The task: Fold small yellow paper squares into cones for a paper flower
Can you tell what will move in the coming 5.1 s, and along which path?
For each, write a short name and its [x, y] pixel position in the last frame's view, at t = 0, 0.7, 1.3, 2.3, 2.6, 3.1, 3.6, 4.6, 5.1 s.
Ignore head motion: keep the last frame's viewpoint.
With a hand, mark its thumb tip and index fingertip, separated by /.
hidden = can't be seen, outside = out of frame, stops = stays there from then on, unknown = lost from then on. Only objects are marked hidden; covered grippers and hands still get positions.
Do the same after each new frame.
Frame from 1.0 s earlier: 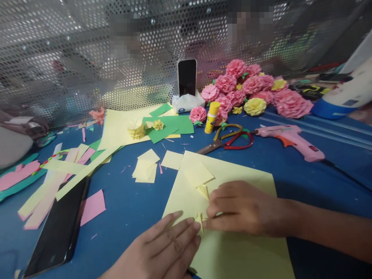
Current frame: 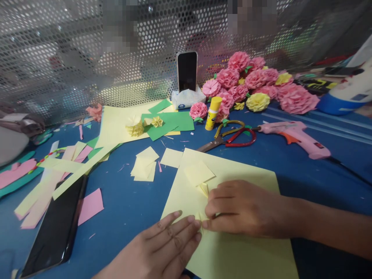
right hand: [212, 222]/[205, 224] [215, 222]/[206, 224] [206, 226]/[207, 223] [216, 219]/[203, 220] [211, 225]/[208, 225] [202, 218]/[204, 219] [199, 216]/[205, 222] [209, 223]/[204, 220] [210, 216]/[207, 219]

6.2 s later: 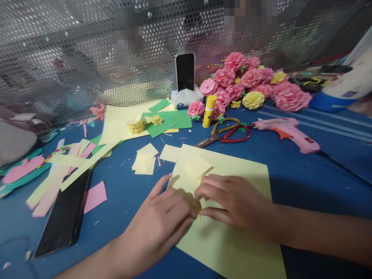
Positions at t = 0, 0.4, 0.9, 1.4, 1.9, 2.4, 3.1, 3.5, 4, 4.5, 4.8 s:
small folded yellow paper cone: [198, 208] [198, 212] [199, 215] [201, 214] [201, 214] [199, 214] [197, 212] [197, 212] [201, 213] [201, 210] [196, 200]
left hand: [190, 213]/[195, 219] [192, 210]/[193, 207] [198, 213]/[197, 214] [196, 205]/[197, 213] [192, 204]/[196, 212] [190, 203]/[194, 213] [187, 245]/[200, 229] [190, 248]/[201, 227] [186, 229]/[200, 217] [204, 263]/[202, 215] [202, 241]/[203, 219]
right hand: [197, 211]/[201, 202] [204, 209]/[205, 211] [209, 213]/[206, 217] [207, 214]/[210, 217] [215, 226]/[205, 223] [213, 224]/[207, 226] [214, 227]/[209, 226] [214, 226]/[207, 224] [215, 225]/[207, 225] [214, 227]/[210, 228] [219, 169]/[202, 167]

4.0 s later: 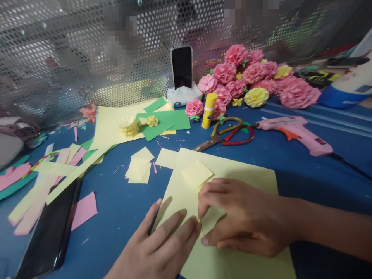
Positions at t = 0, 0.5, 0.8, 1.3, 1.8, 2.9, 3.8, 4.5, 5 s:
small folded yellow paper cone: [201, 225] [201, 222] [195, 211] [186, 194] [178, 179] stops
small yellow paper square: [197, 174] [197, 174] [196, 175] [194, 165] [204, 209] [199, 237] [199, 240] [195, 238] [197, 241]
left hand: [185, 249]/[200, 233] outside/[203, 231] [203, 266]/[203, 237] [192, 212]/[190, 211] [201, 217]/[192, 219] [186, 252]/[198, 244] [190, 249]/[198, 245] [186, 260]/[193, 248] [185, 261]/[192, 248]
right hand: [218, 247]/[208, 245] [217, 250]/[212, 248] [222, 180]/[201, 178] [213, 169]/[212, 172] [205, 219]/[207, 217] [214, 253]/[205, 237] [215, 249]/[208, 246] [216, 248]/[203, 245] [214, 249]/[204, 243]

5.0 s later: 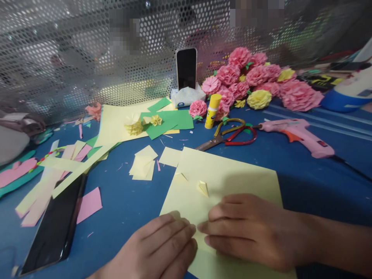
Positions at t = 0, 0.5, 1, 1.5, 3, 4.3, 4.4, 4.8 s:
left hand: [189, 255]/[196, 244] [186, 248]/[194, 239] [192, 254]/[196, 247] [189, 256]/[197, 253] [184, 251]/[197, 249] [184, 256]/[189, 248] [183, 255]/[189, 245] [177, 261]/[187, 251]
right hand: [217, 244]/[208, 239] [218, 244]/[210, 239] [218, 245]/[209, 239] [216, 243]/[213, 242] [220, 247]/[216, 249] [216, 246]/[214, 246] [216, 248]/[214, 247] [214, 246]/[220, 245]

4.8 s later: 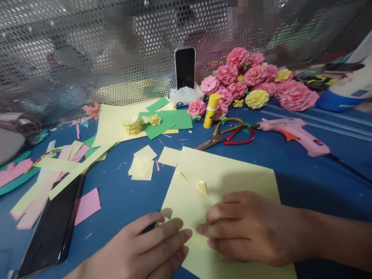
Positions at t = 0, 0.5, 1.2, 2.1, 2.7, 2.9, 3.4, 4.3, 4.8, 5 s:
small yellow paper square: [198, 239] [201, 237] [192, 224] [193, 225] [194, 226] [194, 227] [195, 229] [197, 233] [196, 235] [194, 226]
left hand: [177, 260]/[187, 250] [179, 248]/[189, 241] [203, 215]/[212, 228] [210, 251]/[212, 219] [198, 224]/[208, 215] [197, 224]/[208, 213] [198, 224]/[208, 211] [191, 230]/[195, 250] [198, 226]/[209, 229] [200, 222]/[202, 217]
right hand: [214, 244]/[220, 244] [211, 250]/[204, 235] [201, 242]/[201, 224] [190, 212]/[191, 206] [189, 213]/[187, 208] [190, 214]/[188, 211] [189, 216]/[186, 213] [185, 229]/[182, 234] [186, 213]/[182, 221] [182, 219]/[195, 233]

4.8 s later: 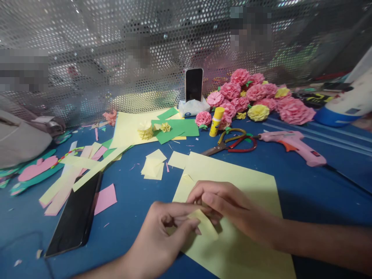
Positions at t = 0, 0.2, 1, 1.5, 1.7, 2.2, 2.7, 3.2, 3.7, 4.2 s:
small yellow paper square: [203, 223] [201, 217] [185, 195] [189, 200] [191, 205] [194, 204] [197, 200] [197, 215] [188, 209] [192, 211]
left hand: [206, 216]/[214, 221] [207, 212]/[208, 211] [186, 192]/[184, 195] [187, 193]/[184, 200] [186, 198]/[185, 205] [187, 195]/[184, 209] [188, 192]/[185, 189] [187, 204]/[186, 217] [182, 195]/[179, 203] [193, 219]/[195, 201]
right hand: [197, 202]/[191, 213] [192, 209]/[202, 226] [193, 200]/[201, 215] [199, 204]/[207, 218] [195, 208]/[201, 214] [201, 200]/[210, 205] [202, 194]/[214, 201] [204, 206]/[213, 215] [190, 217]/[197, 217] [190, 220]/[205, 224]

